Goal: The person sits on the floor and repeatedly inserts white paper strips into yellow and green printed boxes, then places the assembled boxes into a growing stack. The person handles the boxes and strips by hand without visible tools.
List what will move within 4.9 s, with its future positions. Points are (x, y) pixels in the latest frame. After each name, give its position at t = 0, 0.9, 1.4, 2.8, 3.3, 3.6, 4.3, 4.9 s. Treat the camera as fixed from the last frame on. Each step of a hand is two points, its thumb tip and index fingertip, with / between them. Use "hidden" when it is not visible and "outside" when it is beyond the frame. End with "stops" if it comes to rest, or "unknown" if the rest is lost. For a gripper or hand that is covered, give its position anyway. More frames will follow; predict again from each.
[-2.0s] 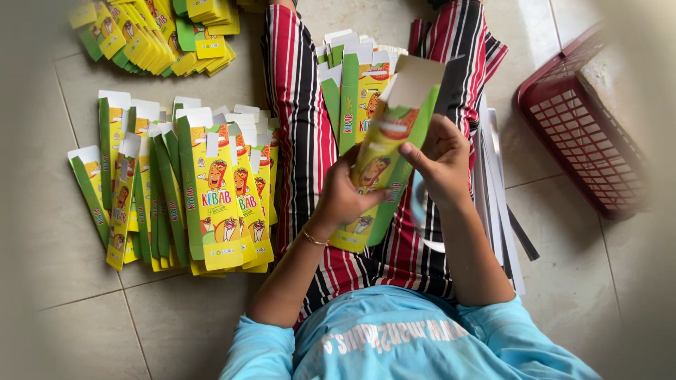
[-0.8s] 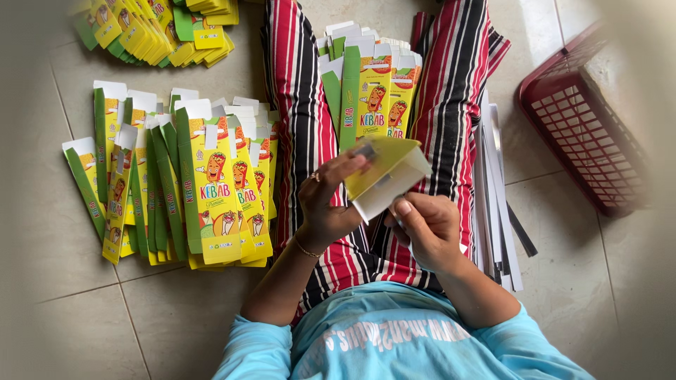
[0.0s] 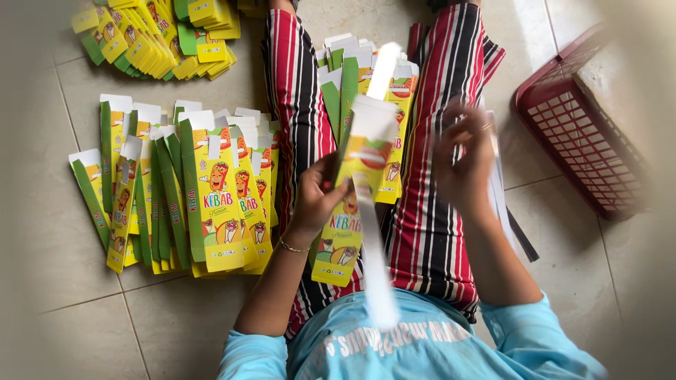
yellow and green kebab box: (354, 192) (356, 202) (356, 204) (310, 164) (336, 170) (323, 149) (239, 170) (239, 170)
yellow and green kebab box: (356, 80) (356, 80) (356, 80) (356, 80) (356, 80) (356, 80) (366, 123) (371, 122)
white and silver paper strip: (370, 216) (396, 182) (390, 168) (248, 128) (276, 130) (284, 95) (245, 127) (245, 127)
white and silver paper strip: hidden hidden hidden hidden hidden hidden (485, 152) (491, 180)
left hand: (352, 183)/(355, 156) (366, 190)/(366, 159) (367, 195)/(367, 162) (259, 141)/(267, 122) (283, 144)/(288, 133) (304, 144)/(303, 136) (401, 124)/(336, 98) (383, 129)/(333, 97)
right hand: (432, 134)/(443, 113) (389, 180)/(386, 171) (394, 174)/(391, 173) (377, 219)/(367, 211) (383, 216)/(386, 193) (367, 219)/(359, 210) (479, 150)/(482, 150) (488, 139)/(482, 147)

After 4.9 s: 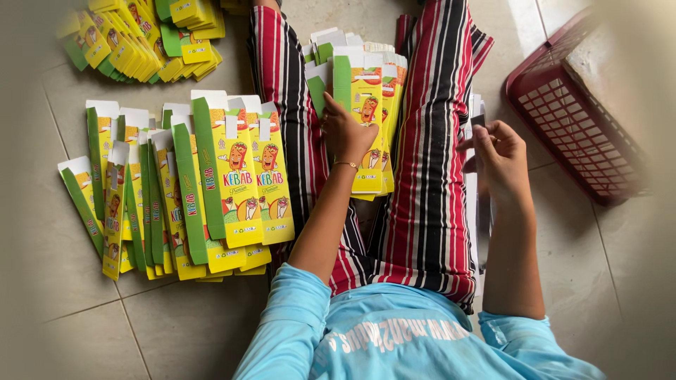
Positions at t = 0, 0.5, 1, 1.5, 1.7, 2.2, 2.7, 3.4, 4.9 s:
yellow and green kebab box: (358, 120) (361, 126) (326, 144) (373, 162) (396, 178) (391, 193) (372, 178) (379, 185) (353, 196)
white and silver paper strip: (482, 174) (463, 158) (386, 160) (415, 163) (431, 164) (485, 168) (423, 145) (400, 231) (410, 150)
left hand: (373, 126)/(322, 96) (392, 135)/(327, 96) (373, 164)/(339, 113) (353, 179)/(359, 154) (359, 194)/(378, 169) (373, 208)/(381, 192) (362, 179)/(365, 160) (375, 201)/(354, 168) (363, 189)/(364, 163)
right hand: (477, 133)/(471, 141) (463, 138)/(446, 132) (374, 174)/(374, 153) (384, 171)/(391, 142) (388, 204)/(390, 180) (441, 164)/(456, 171) (412, 166)/(417, 142) (393, 204)/(378, 205) (386, 171)/(381, 164)

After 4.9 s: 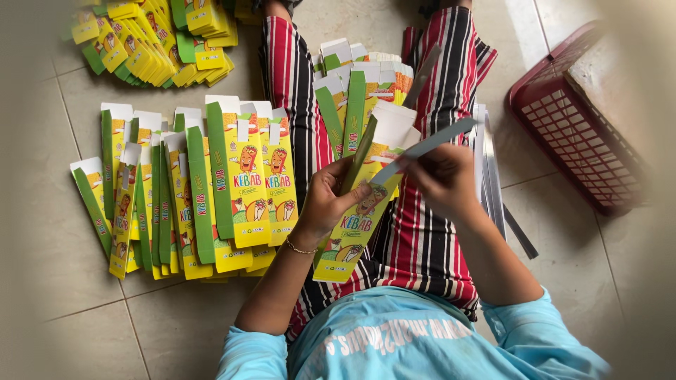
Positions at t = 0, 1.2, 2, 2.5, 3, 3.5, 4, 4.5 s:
yellow and green kebab box: (362, 194) (377, 210) (324, 164) (322, 160) (203, 184) stops
yellow and green kebab box: (365, 97) (365, 97) (365, 97) (365, 97) (365, 97) (373, 136) (401, 186) (396, 185)
white and silver paper strip: (417, 151) (410, 173) (261, 120) (230, 128) (196, 137) stops
white and silver paper strip: hidden hidden hidden hidden (484, 153) (495, 183) hidden hidden
left hand: (371, 189)/(372, 164) (373, 220)/(380, 193) (274, 137)/(284, 125) (291, 155)/(307, 146) (312, 166)/(253, 141) (392, 142)/(339, 111) (379, 182)/(385, 183) (362, 172)/(379, 164)
right hand: (394, 171)/(389, 165) (427, 168)/(414, 168) (370, 226)/(369, 198) (358, 223)/(361, 213) (471, 160)/(477, 161) (498, 150)/(500, 153) (410, 147)/(409, 140) (410, 153)/(406, 144)

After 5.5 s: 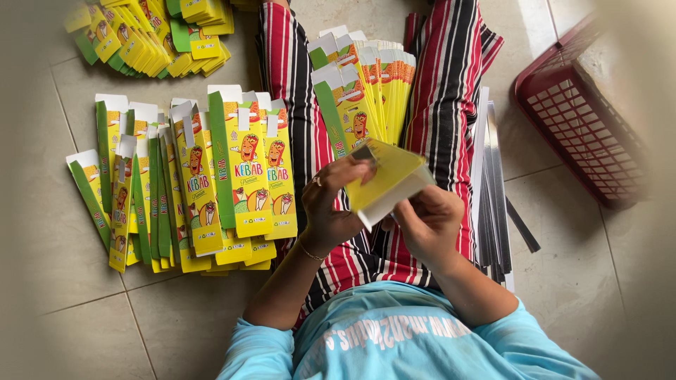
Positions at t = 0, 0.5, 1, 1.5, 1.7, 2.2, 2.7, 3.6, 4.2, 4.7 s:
yellow and green kebab box: (387, 184) (404, 218) (366, 184) (363, 193) (363, 194) (373, 212) (305, 153) (224, 168) (198, 200) (198, 200)
yellow and green kebab box: (344, 114) (344, 114) (344, 114) (344, 114) (344, 114) (344, 114) (344, 114) (344, 114) (355, 132) (353, 136)
white and silver paper strip: (389, 216) (418, 158) (426, 139) (402, 151) (388, 170) (387, 198) (247, 109) (222, 123) (191, 154) (191, 154)
left hand: (381, 198)/(358, 168) (370, 227)/(382, 196) (368, 180)/(365, 152) (371, 189)/(374, 159) (373, 189)/(373, 159) (366, 214)/(378, 183) (265, 129)/(277, 117) (200, 157)/(204, 164) (387, 130)/(327, 113) (383, 159)/(327, 119)
right hand: (399, 198)/(392, 195) (447, 111)/(444, 116) (389, 170)/(384, 164) (403, 156)/(400, 153) (389, 175)/(391, 167) (429, 172)/(413, 166) (411, 184)/(394, 190) (421, 166)/(410, 166) (487, 134)/(494, 127) (482, 146)/(490, 135)

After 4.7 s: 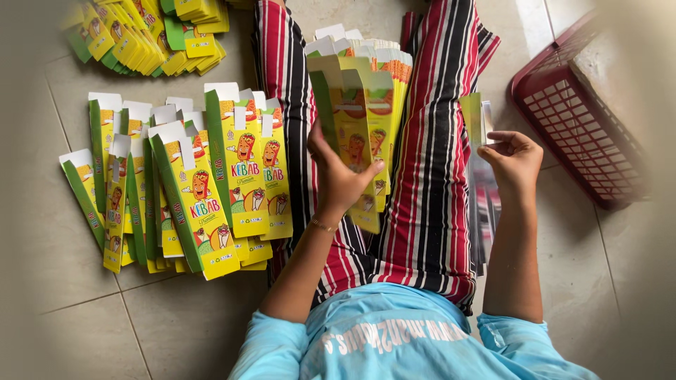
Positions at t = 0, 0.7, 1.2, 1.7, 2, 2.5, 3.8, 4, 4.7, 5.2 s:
yellow and green kebab box: (346, 142) (366, 192) (344, 153) (378, 132) (392, 193) (366, 217) (383, 214) (377, 210) (341, 190) (350, 207)
white and silver paper strip: (476, 158) (414, 144) (462, 166) (421, 224) (424, 238) (425, 258) (420, 252) (400, 254) (369, 210) (390, 128)
white and silver paper strip: hidden hidden (477, 210) (522, 238) stops
left hand: (380, 161)/(323, 120) (363, 172)/(370, 171) (352, 164)/(350, 144) (377, 175)/(363, 135) (379, 192)/(368, 164) (382, 209)/(362, 168) (378, 206)/(372, 178) (368, 208)/(364, 181) (346, 170)/(345, 146) (363, 183)/(362, 152)
right hand: (479, 147)/(487, 136) (404, 154)/(399, 151) (457, 155)/(458, 153) (405, 202)/(412, 243) (404, 209)/(404, 240) (397, 221)/(392, 238) (393, 222)/(386, 233) (414, 216)/(410, 201) (400, 159)/(414, 129) (375, 186)/(379, 162)

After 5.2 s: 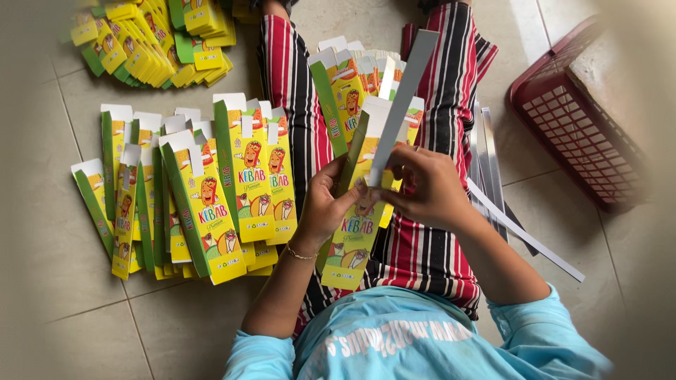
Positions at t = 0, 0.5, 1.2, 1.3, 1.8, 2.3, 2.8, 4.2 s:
yellow and green kebab box: (359, 196) (365, 199) (361, 203) (364, 206) (364, 202) (365, 204) (362, 205) (378, 216)
white and silver paper strip: (393, 132) (421, 150) (426, 168) (426, 210) (405, 173) (415, 173) (423, 152) (382, 208)
left hand: (367, 185)/(366, 156) (368, 192)/(368, 156) (369, 194)/(369, 160) (369, 194)/(371, 162) (373, 195)/(372, 160) (373, 198)/(372, 163) (371, 200)/(370, 164) (371, 222)/(378, 193)
right hand: (379, 188)/(383, 165) (389, 180)/(386, 171) (385, 187)/(388, 175) (383, 183)/(389, 176) (382, 183)/(390, 175) (386, 188)/(387, 182) (388, 177)/(388, 176) (416, 180)/(412, 176)

